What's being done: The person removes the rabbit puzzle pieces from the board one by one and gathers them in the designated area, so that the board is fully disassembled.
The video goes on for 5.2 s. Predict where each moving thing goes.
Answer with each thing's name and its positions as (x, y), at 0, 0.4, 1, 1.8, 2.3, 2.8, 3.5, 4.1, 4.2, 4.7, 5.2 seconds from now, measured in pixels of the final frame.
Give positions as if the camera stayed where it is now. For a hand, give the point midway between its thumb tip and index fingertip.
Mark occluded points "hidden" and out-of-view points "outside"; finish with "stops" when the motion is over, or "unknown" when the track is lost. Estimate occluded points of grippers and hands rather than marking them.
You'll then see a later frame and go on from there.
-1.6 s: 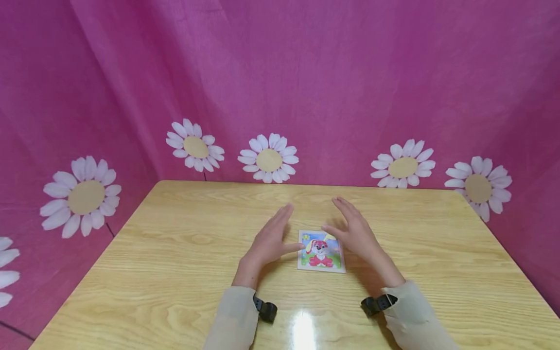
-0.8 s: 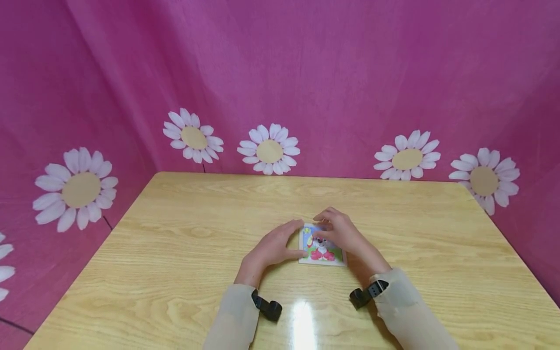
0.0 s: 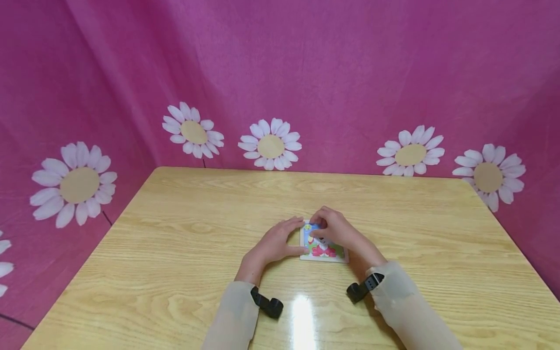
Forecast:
blue puzzle piece with yellow-green sun: (309, 227) (309, 227) (309, 227) (310, 226) (319, 226) (330, 226) (348, 228) (359, 229) (361, 230) stops
right hand: (312, 226) (313, 225) (313, 225) (315, 223) (324, 222) (335, 222) (352, 224) (362, 225) stops

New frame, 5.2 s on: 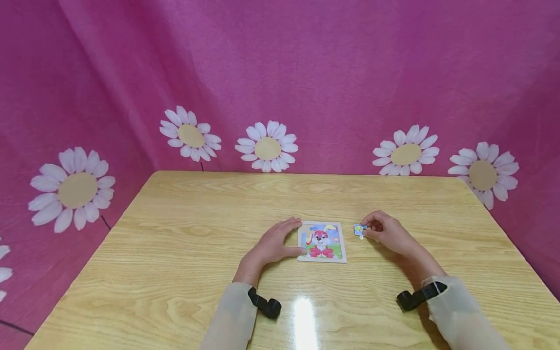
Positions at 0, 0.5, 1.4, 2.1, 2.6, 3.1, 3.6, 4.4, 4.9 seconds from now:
right hand: (362, 226) (358, 225) (327, 224) (316, 226) (315, 227) (315, 225) (318, 225) (319, 222) (324, 220)

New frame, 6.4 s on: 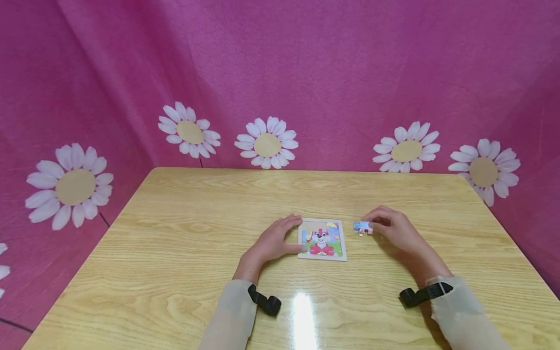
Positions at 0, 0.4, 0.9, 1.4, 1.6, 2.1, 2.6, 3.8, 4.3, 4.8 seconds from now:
blue puzzle piece with pink rabbit forehead: (364, 227) (371, 228) (379, 228) (379, 228) (378, 228) (378, 228) hidden (380, 227) stops
right hand: (364, 220) (371, 220) (379, 221) (379, 221) (379, 221) (378, 221) (363, 220) (332, 229) stops

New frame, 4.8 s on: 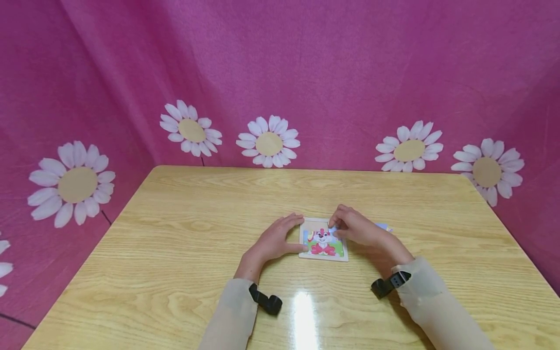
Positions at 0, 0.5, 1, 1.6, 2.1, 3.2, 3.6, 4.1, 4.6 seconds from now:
blue puzzle piece with pale yellow patch: (333, 226) (334, 225) (334, 224) (336, 225) (347, 226) (372, 227) (382, 228) (395, 229) (405, 229)
right hand: (333, 228) (333, 225) (334, 222) (337, 217) (348, 217) (372, 218) (380, 219) (393, 220) (403, 221)

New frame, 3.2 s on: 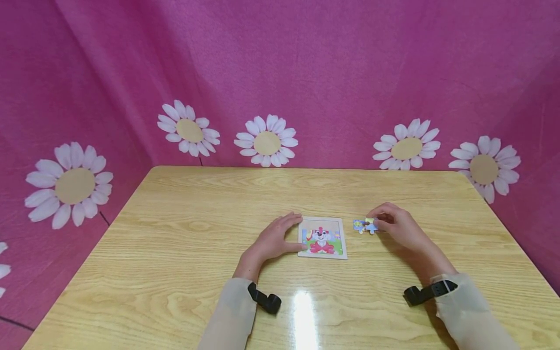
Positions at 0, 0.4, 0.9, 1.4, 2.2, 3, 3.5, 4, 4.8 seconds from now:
blue puzzle piece with pale yellow patch: (370, 226) (380, 226) (393, 227) (403, 227) stops
right hand: (370, 217) (378, 217) (391, 218) (401, 219) (394, 217) (334, 224) (316, 231) stops

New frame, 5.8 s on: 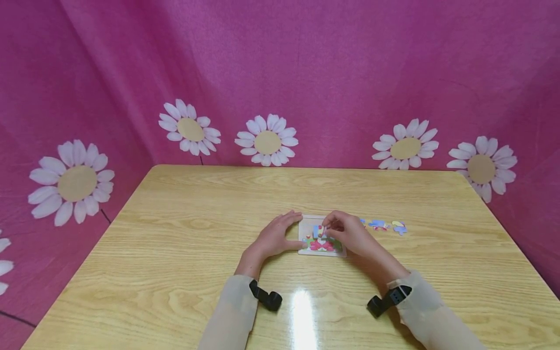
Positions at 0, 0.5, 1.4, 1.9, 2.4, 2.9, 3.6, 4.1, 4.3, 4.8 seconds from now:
blue puzzle piece with rabbit ear: (319, 231) (334, 232) (356, 235) (360, 237) (361, 239) (361, 238) hidden hidden hidden hidden
right hand: (325, 227) (339, 228) (362, 231) (365, 233) (364, 234) (365, 234) (337, 230) (322, 229) stops

